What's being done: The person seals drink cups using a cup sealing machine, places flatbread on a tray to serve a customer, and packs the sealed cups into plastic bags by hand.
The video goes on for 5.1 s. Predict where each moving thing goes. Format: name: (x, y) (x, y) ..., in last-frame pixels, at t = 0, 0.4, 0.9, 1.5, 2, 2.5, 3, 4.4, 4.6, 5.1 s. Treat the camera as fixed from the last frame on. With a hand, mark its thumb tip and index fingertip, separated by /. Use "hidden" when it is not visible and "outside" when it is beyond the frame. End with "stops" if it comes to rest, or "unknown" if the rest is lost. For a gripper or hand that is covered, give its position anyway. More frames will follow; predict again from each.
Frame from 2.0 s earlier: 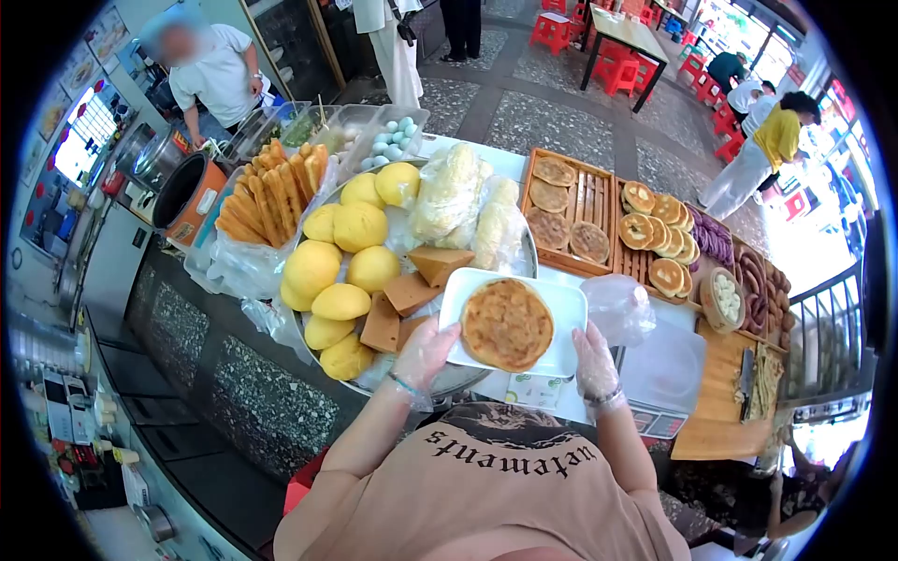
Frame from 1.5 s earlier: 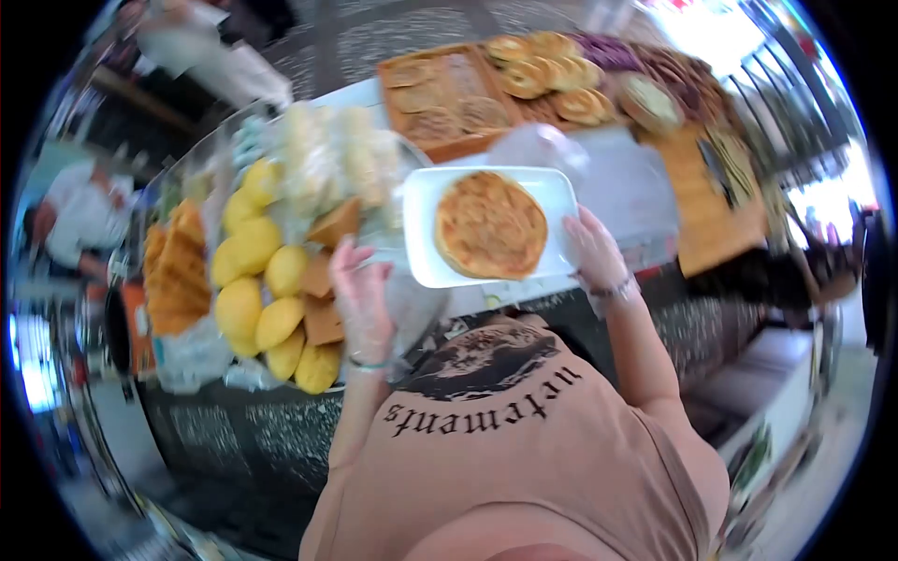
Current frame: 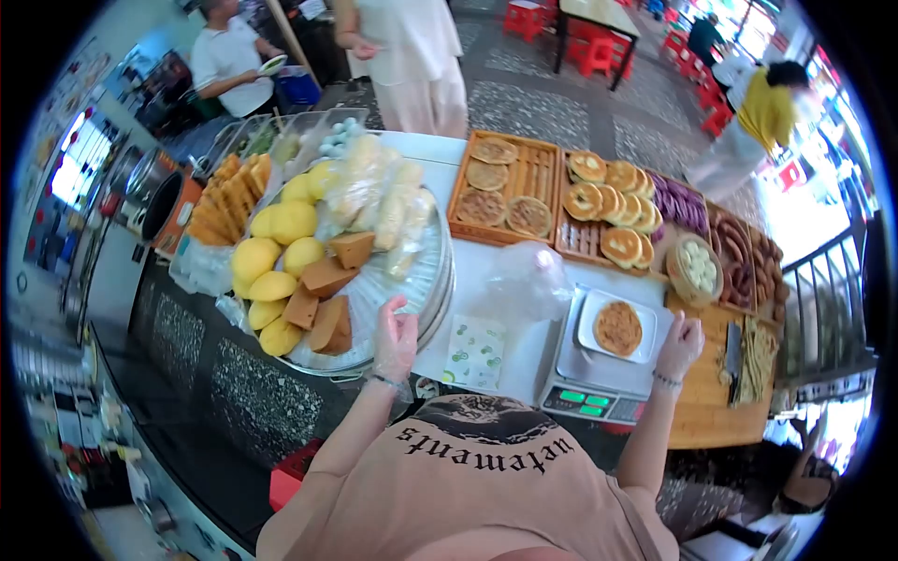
white tray with flatbread: (617, 327) (617, 327) (617, 327) (617, 327) (612, 314) (610, 224) (544, 155) hidden hidden hidden
left hand: (412, 319)/(402, 301) (402, 331)/(393, 304) (409, 331)/(402, 307) (410, 331)/(403, 308) (412, 330)/(406, 310) (412, 330)/(406, 313) (413, 329)/(406, 312) (409, 338)/(415, 315) (404, 341)/(409, 316) (343, 420)/(338, 399)
right hand: (676, 314)/(676, 334) (452, 326)/(470, 346) (654, 364)/(654, 369) (650, 370)/(646, 374) (636, 353)/(630, 349) (639, 269)/(634, 264) (581, 190)/(575, 187) (435, 360)/(438, 355) (431, 381)/(435, 373) (378, 418)/(378, 406)

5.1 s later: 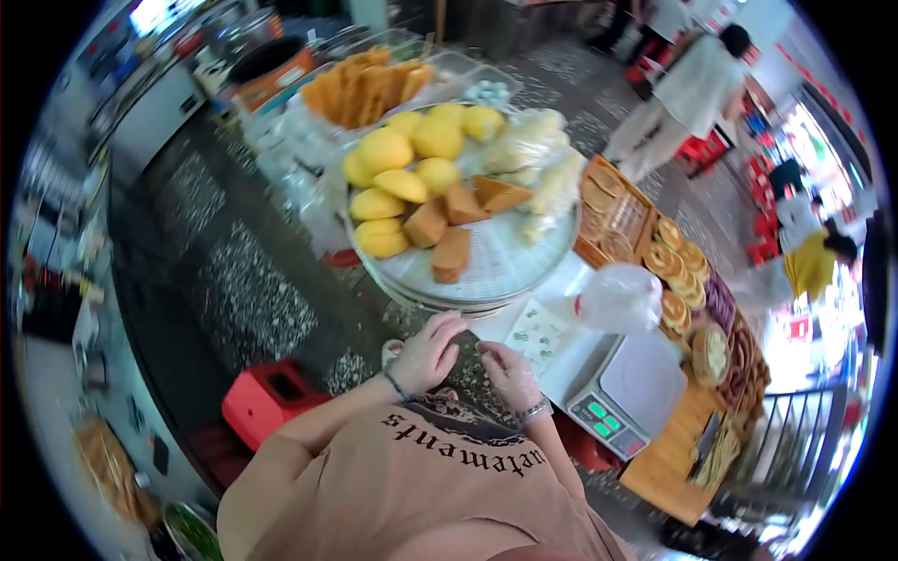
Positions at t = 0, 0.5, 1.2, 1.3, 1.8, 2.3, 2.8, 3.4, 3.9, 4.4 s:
plastic drink cup: hidden hidden hidden hidden (69, 275) (69, 275) (69, 275) (69, 278) (69, 276) (56, 254)
left hand: (453, 348)/(463, 325) (281, 289)/(282, 266) (241, 207)/(244, 190) (238, 194)/(240, 177) (178, 180)/(177, 170) (111, 204)/(110, 203) (84, 231)/(83, 237) (82, 242)/(82, 249) (85, 236)/(85, 243) (85, 246)/(85, 253)
right hand: (486, 360)/(484, 348) (320, 265)/(322, 252) (272, 189)/(276, 187) (265, 179)/(269, 176) (188, 176)/(188, 175) (140, 168)/(140, 169) (76, 212)/(78, 215) (64, 279)/(63, 281) (66, 274)/(61, 282) (56, 249)/(51, 256)

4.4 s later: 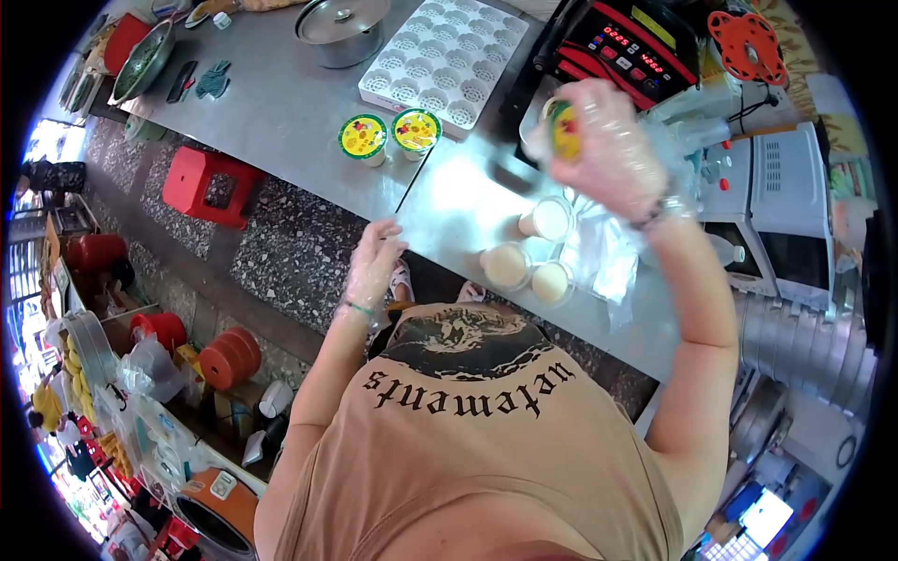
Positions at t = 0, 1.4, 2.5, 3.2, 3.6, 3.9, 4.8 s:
plastic drink cup: (561, 133) (425, 194) stops
plastic drink cup: (547, 220) (574, 164) (564, 122) (574, 101) stops
plastic drink cup: (507, 265) (507, 265) (507, 265) (497, 254) (482, 195) (473, 169) (475, 174)
left hand: (396, 242)/(396, 223) (389, 239)/(368, 218) (384, 262)/(364, 242) (390, 256)/(371, 232) (365, 258)/(349, 236) (345, 253)/(332, 233) (432, 270)/(421, 248)
right hand: (555, 149)/(565, 98) (596, 186)/(588, 134) (558, 140)/(585, 101) (500, 275)/(491, 233) (482, 211)/(480, 173) (466, 196)/(479, 146) (597, 286)/(615, 256)

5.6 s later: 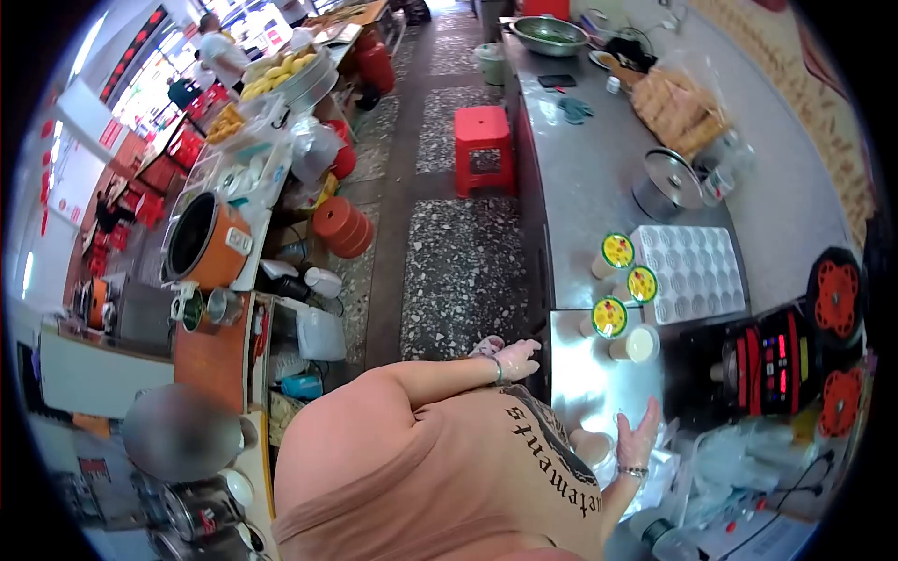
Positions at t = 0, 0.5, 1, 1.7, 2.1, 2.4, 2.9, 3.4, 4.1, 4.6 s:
plastic drink cup: (721, 372) (721, 372) (721, 372) (721, 372) (721, 372) (721, 372) (721, 372) (721, 372) (703, 381) (706, 380)

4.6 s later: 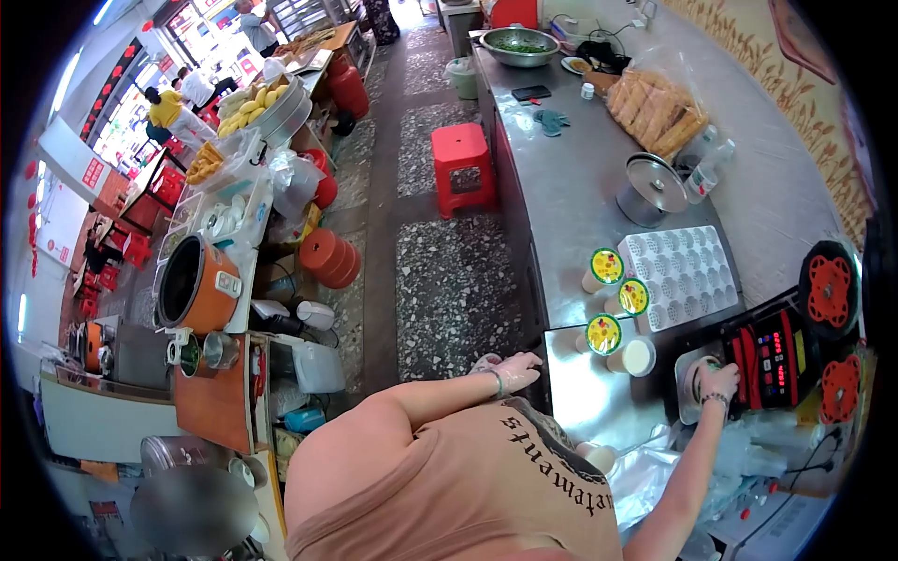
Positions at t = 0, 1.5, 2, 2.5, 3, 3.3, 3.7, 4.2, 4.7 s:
plastic drink cup: (704, 381) (607, 399) stops
plastic drink cup: (598, 457) (592, 459) (596, 461) (700, 424) (711, 378) (702, 382) (705, 381) (705, 379) (719, 371)
left hand: (536, 374)/(537, 363) (550, 381)/(551, 370) (550, 381)/(553, 372) (548, 378)/(552, 368) (537, 374)/(543, 364) (533, 373)/(537, 362) (548, 365)/(550, 350) (572, 371)/(579, 351) (608, 438)/(655, 401)
right hand: (706, 365)/(732, 369) (590, 481)/(611, 442) (597, 473)/(611, 445) (708, 443)/(730, 407) (722, 387)/(732, 368) (703, 382)/(712, 368) (697, 387)/(716, 361) (701, 390)/(726, 359) (594, 419)/(603, 388)

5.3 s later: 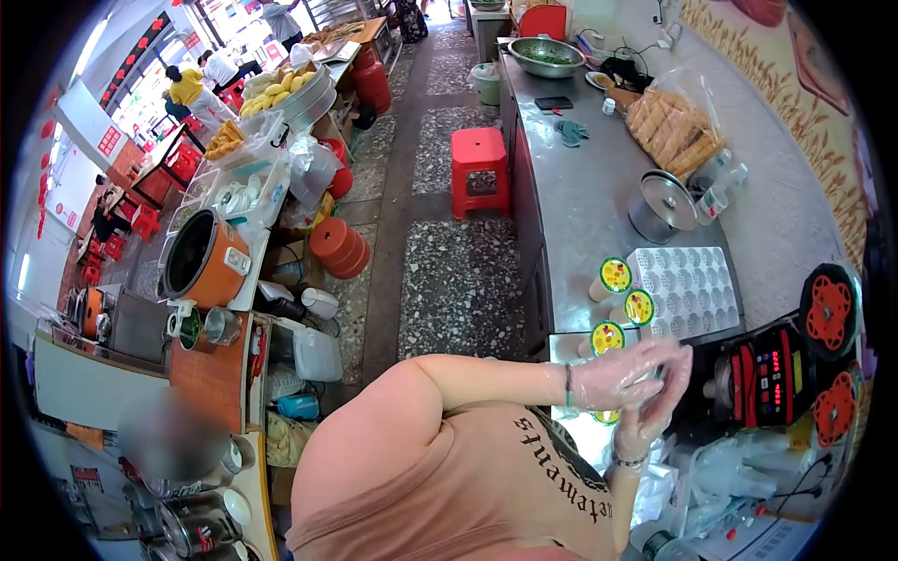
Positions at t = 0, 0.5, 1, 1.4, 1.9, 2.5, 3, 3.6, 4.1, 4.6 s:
plastic drink cup: (636, 366) (636, 366) (636, 366) (636, 365) (629, 366) (646, 414) (635, 442) (624, 448) stops
left hand: (651, 401)/(670, 355) (562, 417)/(588, 371) (600, 421)/(627, 396) (579, 402)/(596, 384) (574, 395)/(595, 370) (583, 399)/(593, 378) (581, 405)/(590, 383) (582, 409)/(602, 391) (587, 409)/(604, 391) (593, 382)/(609, 359)
right hand: (632, 395)/(680, 357) (558, 430)/(570, 367) (590, 413)/(627, 351) (636, 379)/(667, 352) (623, 373)/(644, 341) (645, 414)/(664, 391) (633, 444)/(653, 426) (617, 455)/(643, 436) (702, 424)/(727, 417) (712, 403)/(730, 397)

